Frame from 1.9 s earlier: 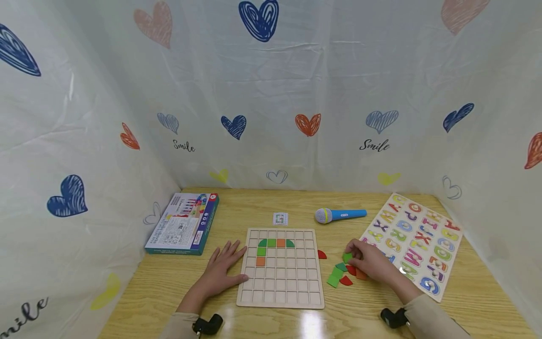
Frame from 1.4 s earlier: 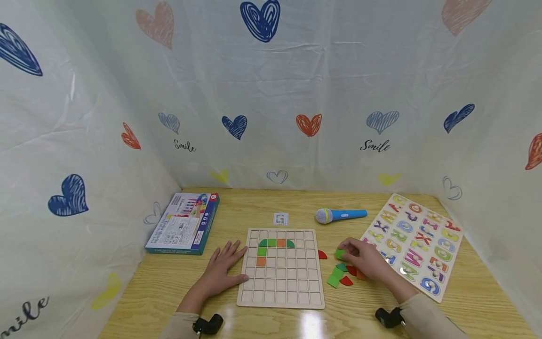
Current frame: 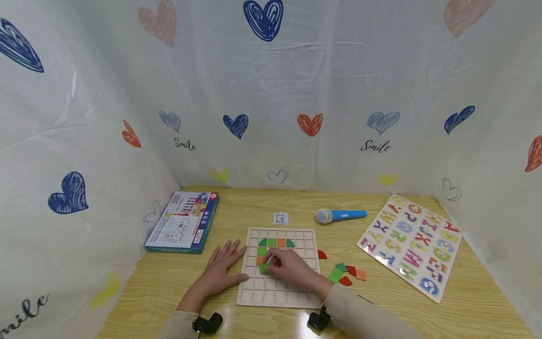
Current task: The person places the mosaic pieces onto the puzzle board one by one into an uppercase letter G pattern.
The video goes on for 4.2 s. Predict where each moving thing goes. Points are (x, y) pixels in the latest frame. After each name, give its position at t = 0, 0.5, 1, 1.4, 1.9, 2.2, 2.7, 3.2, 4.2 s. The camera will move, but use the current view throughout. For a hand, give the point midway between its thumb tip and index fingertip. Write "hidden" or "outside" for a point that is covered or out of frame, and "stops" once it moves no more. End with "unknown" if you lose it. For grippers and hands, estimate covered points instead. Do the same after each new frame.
right hand: (261, 269) (256, 274) (258, 274) (271, 270) (302, 264) (320, 264) (333, 267) (338, 272) (344, 285)

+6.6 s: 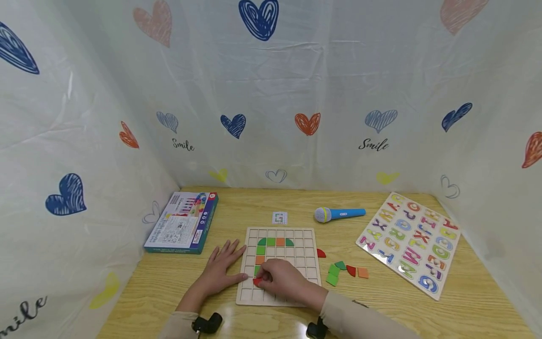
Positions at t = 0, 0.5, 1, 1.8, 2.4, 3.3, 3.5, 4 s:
right hand: (254, 286) (256, 286) (257, 287) (262, 283) (296, 270) (331, 272) (333, 271) (333, 263)

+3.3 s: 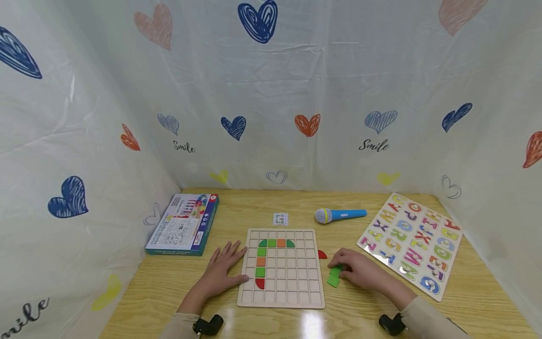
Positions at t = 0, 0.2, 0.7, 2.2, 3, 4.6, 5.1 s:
light green square tile: (335, 271) (337, 269) (336, 262) (269, 282) stops
right hand: (332, 273) (334, 272) (334, 264) (267, 283) (268, 286) (356, 271) (364, 277)

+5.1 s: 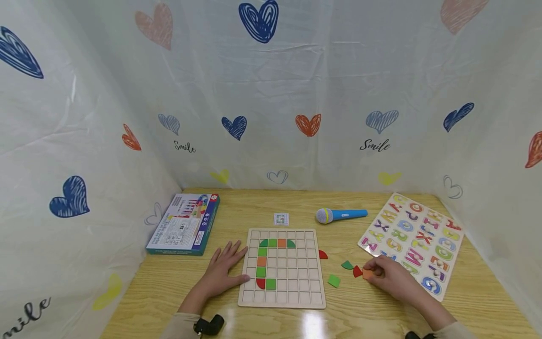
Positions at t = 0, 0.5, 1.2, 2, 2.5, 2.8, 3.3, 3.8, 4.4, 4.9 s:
orange square tile: (368, 274) (365, 268) (334, 269) (290, 278) (281, 283) stops
right hand: (365, 277) (361, 269) (330, 269) (287, 281) (277, 287) (278, 288) (287, 280) (317, 268) (340, 265) (342, 266)

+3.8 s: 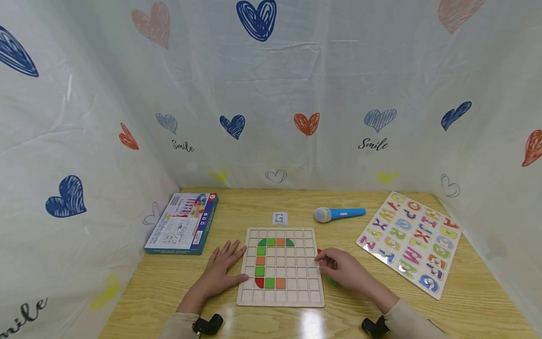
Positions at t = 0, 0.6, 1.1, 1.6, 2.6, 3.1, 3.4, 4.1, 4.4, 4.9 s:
dark green quarter-circle tile: (344, 261) (344, 260) (344, 261) (346, 257) (322, 262) (302, 274) (296, 278) (290, 283) stops
right hand: (316, 267) (339, 263) (340, 265) (339, 261) (317, 267) (300, 275) (294, 279) (288, 286) stops

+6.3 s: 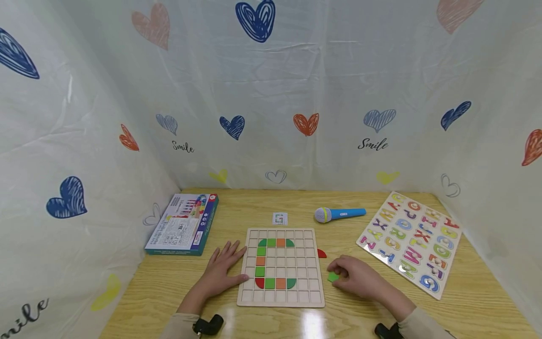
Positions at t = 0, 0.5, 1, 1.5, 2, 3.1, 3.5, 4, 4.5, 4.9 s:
light green square tile: (333, 277) (333, 272) (326, 267) (307, 269) (290, 272) stops
right hand: (328, 281) (328, 276) (322, 268) (303, 269) (288, 273) (297, 269) (314, 259) (319, 257) stops

